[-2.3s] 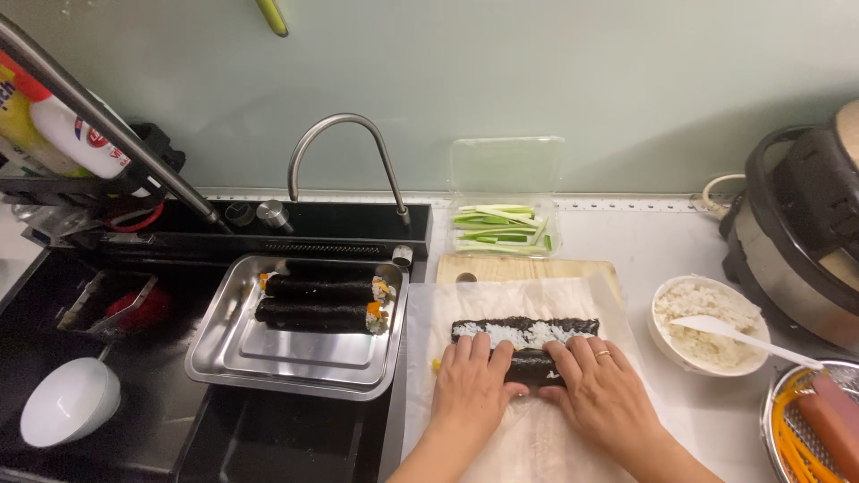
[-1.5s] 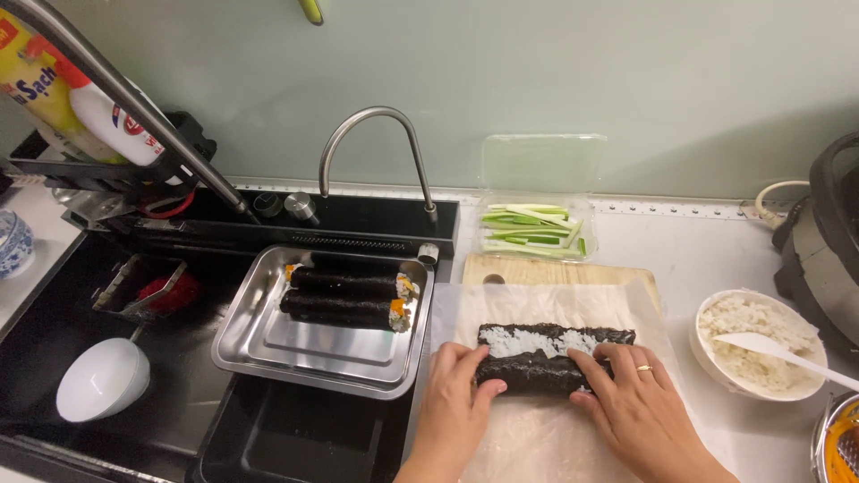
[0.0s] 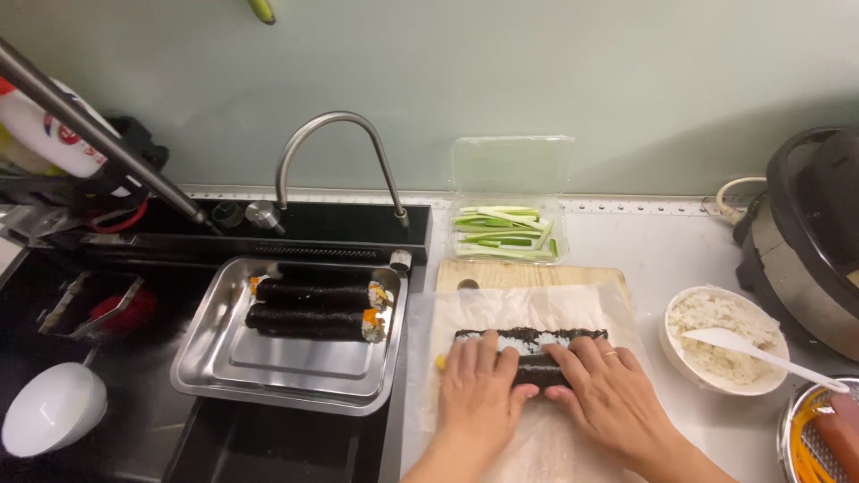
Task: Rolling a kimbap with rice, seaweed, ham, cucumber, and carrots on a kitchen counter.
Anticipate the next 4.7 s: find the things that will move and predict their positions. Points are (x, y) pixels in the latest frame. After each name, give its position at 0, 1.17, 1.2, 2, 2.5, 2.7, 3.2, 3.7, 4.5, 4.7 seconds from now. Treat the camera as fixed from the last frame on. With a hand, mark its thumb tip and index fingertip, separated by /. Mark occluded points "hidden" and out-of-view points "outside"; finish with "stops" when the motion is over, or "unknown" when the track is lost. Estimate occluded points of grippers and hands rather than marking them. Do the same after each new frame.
kimbap roll: (530, 368) (540, 363) (539, 364) (539, 357) (539, 361) (543, 356) (542, 360) (522, 365) (548, 365) (547, 359)
white plastic spoon: (756, 352) (756, 352) (756, 352) (756, 352) (756, 352) (756, 352) (756, 352) (731, 341) (702, 299) (582, 303)
left hand: (535, 390)/(514, 358) (531, 394)/(531, 339) (526, 395)/(532, 337) (536, 391)/(524, 333) (554, 383)/(533, 338) (564, 384)/(539, 325) (577, 374)/(571, 351) (716, 365)/(686, 355) (572, 434)/(553, 361) (574, 424)/(558, 359)
right hand: (548, 390)/(547, 340) (565, 395)/(557, 342) (565, 397)/(554, 345) (578, 381)/(568, 330) (563, 381)/(566, 331) (575, 390)/(572, 328) (581, 363)/(578, 339) (737, 339)/(771, 350) (719, 305)/(729, 314) (588, 297)/(576, 292)

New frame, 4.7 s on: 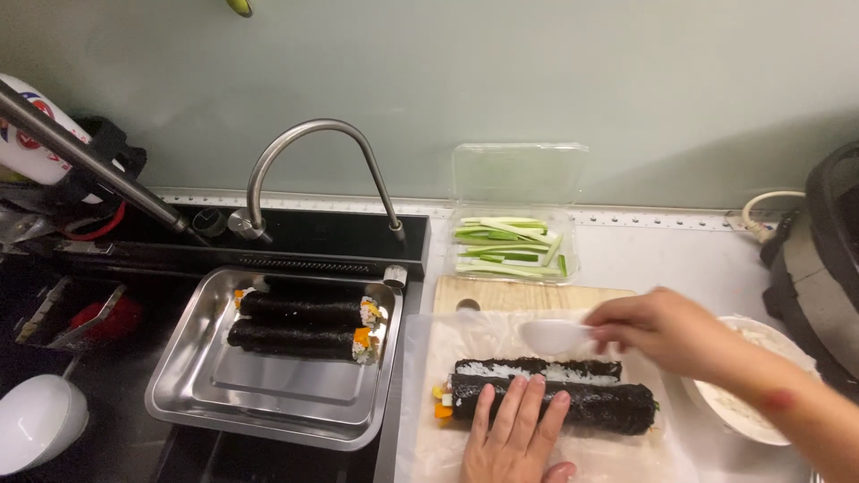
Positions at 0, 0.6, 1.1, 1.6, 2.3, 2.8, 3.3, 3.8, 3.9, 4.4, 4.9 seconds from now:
kimbap roll: (548, 402) (547, 393) (547, 393) (551, 392) (547, 391) (568, 381) (589, 399) (589, 399) (589, 399) (601, 477) outside
white plastic spoon: (588, 334) (550, 348) (598, 351) (626, 346) (547, 351) (615, 338) (612, 339) (813, 405) (817, 408) (759, 424) (786, 426)
translucent plastic sheet: (570, 443) (570, 443) (570, 443) (570, 443) (570, 443) (570, 443) (570, 443) (570, 443) (570, 443) (570, 443) outside
left hand: (576, 468)/(559, 397) (579, 462)/(556, 391) (580, 464)/(559, 393) (577, 465)/(559, 394) (577, 461)/(556, 390) (579, 421)/(557, 363) (567, 343)/(599, 333) (720, 362)/(764, 357) (724, 362)/(752, 364) (512, 413)/(528, 403) outside
right hand: (595, 329)/(582, 321) (552, 350)/(559, 342) (600, 349)/(611, 346) (625, 347)/(641, 342) (557, 350)/(564, 340) (616, 344)/(629, 336) (639, 344)/(627, 328) outside/(827, 379) (851, 439)/(824, 391) (720, 449)/(712, 413) outside

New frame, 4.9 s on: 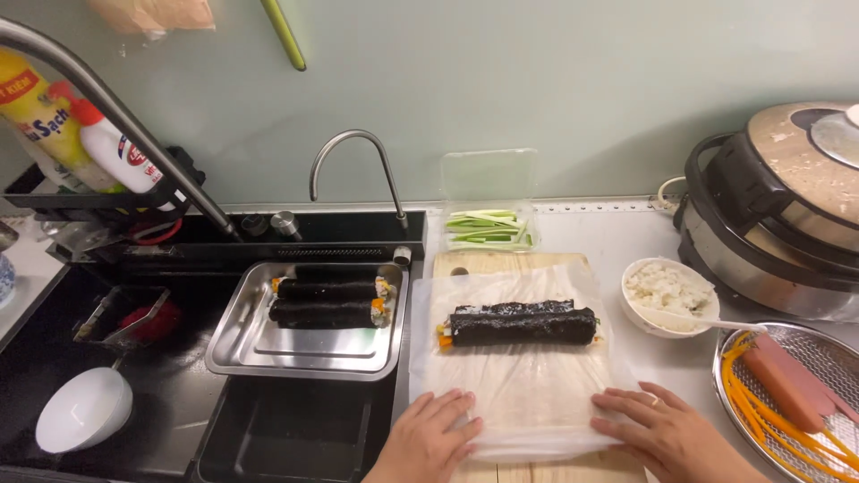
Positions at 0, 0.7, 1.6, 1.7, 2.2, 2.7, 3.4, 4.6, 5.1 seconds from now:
kimbap roll: (521, 327) (521, 327) (517, 333) (515, 326) (513, 316) (511, 304) (515, 296) (508, 305) (510, 298)
translucent plastic sheet: (523, 376) (521, 388) (512, 310) (510, 302) (507, 298) (507, 289) stops
left hand: (471, 450)/(477, 427) (461, 465)/(454, 451) (520, 384)/(504, 336) (517, 373)/(503, 333) (511, 347)/(492, 326) (519, 352)/(497, 315) (532, 348)/(515, 309) (524, 364)/(515, 326) (516, 338)/(505, 311)
right hand: (631, 453)/(589, 420) (636, 456)/(604, 398) (532, 375)/(536, 331) (529, 372)/(538, 329) (538, 353)/(532, 323) (520, 364)/(524, 312) (534, 356)/(536, 306) (530, 364)/(533, 320) (539, 340)/(531, 310)

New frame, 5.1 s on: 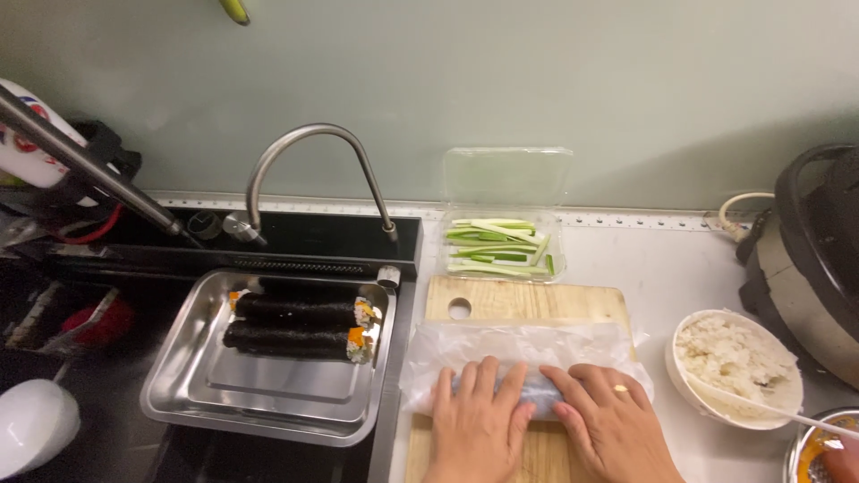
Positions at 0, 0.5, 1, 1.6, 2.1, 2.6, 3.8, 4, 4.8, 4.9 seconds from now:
kimbap roll: (532, 394) (528, 375) (530, 372) (530, 385) (538, 410) (530, 396) (529, 372) (526, 358) (520, 418) (520, 418)
translucent plastic sheet: (526, 362) (524, 350) (525, 347) (521, 353) (536, 368) (524, 349) (523, 335) (525, 328) (541, 374) (544, 383)
left hand: (532, 407)/(519, 365) (536, 394)/(521, 347) (533, 412)/(507, 352) (532, 427)/(522, 379) (525, 433)/(536, 404) (542, 417)/(527, 366) (520, 406)/(510, 354) (527, 388)/(517, 336) (456, 355)/(423, 284) (439, 351)/(436, 324)
right hand: (561, 408)/(553, 367) (537, 403)/(535, 340) (543, 414)/(552, 358) (581, 346)/(582, 304) (591, 321)/(599, 301) (541, 423)/(542, 361) (544, 403)/(539, 353) (531, 391)/(534, 336) (611, 327)/(622, 316) (628, 344)/(639, 334)

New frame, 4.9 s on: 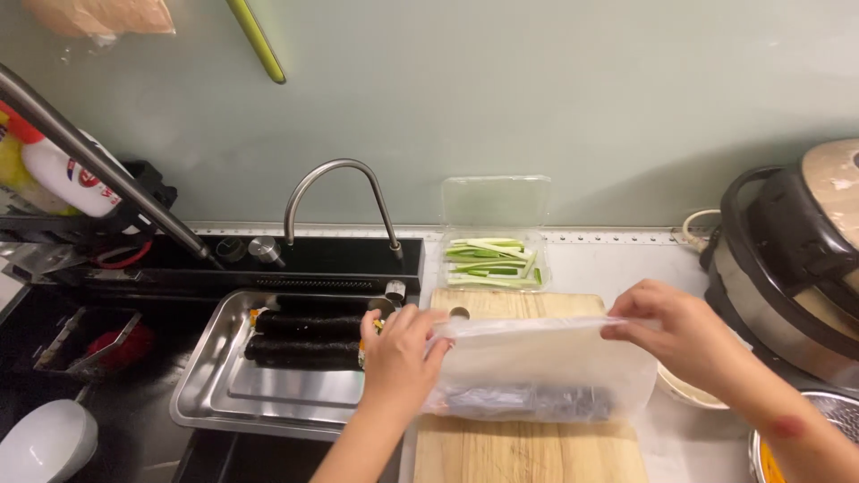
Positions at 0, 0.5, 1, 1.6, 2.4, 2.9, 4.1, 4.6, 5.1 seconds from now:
kimbap roll: (517, 401) (531, 412) (522, 354) (512, 317) (548, 437) (519, 450) (525, 424) (528, 417) (532, 407)
translucent plastic sheet: (537, 365) (528, 472) (523, 445) (524, 426) (521, 442) (518, 431) (515, 372) (530, 383) (527, 361)
left hand: (446, 342)/(443, 319) (484, 447)/(487, 416) (534, 362)/(532, 345) (526, 352)/(536, 299) (565, 477)/(564, 421) (528, 382)/(542, 350) (548, 427)/(557, 397) (535, 423)/(516, 395) (543, 433)/(529, 383)
right hand: (605, 330)/(615, 323) outside/(613, 482) outside outside outside (601, 433)/(593, 417) (535, 467)/(530, 420) (539, 434)/(524, 387) (549, 441)/(547, 381)

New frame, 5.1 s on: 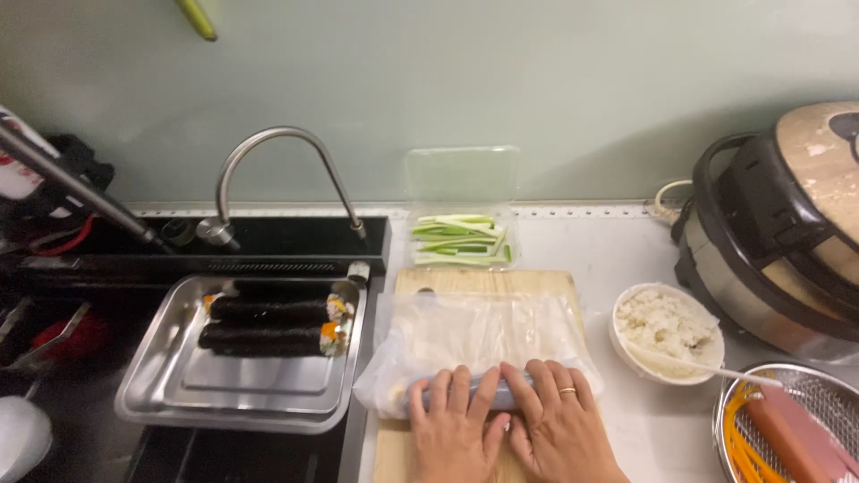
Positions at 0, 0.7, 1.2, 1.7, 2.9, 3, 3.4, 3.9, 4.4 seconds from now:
kimbap roll: (494, 393) (490, 370) (485, 355) (483, 347) (492, 447) (492, 447) (497, 403) (491, 355) (491, 339)
translucent plastic sheet: (483, 349) (483, 335) (482, 328) (483, 328) (491, 469) (504, 471) (498, 447) (500, 420) (484, 426)
left hand: (506, 418)/(492, 368) (499, 394)/(485, 346) (482, 400)/(475, 346) (486, 361)/(473, 330) outside (385, 466)/(387, 469) (499, 431)/(510, 384) (503, 386)/(510, 333) (505, 371)/(508, 317)
right hand: (513, 425)/(511, 364) (504, 403)/(508, 345) (505, 386)/(502, 337) (505, 373)/(498, 323) outside outside outside outside outside/(518, 482)

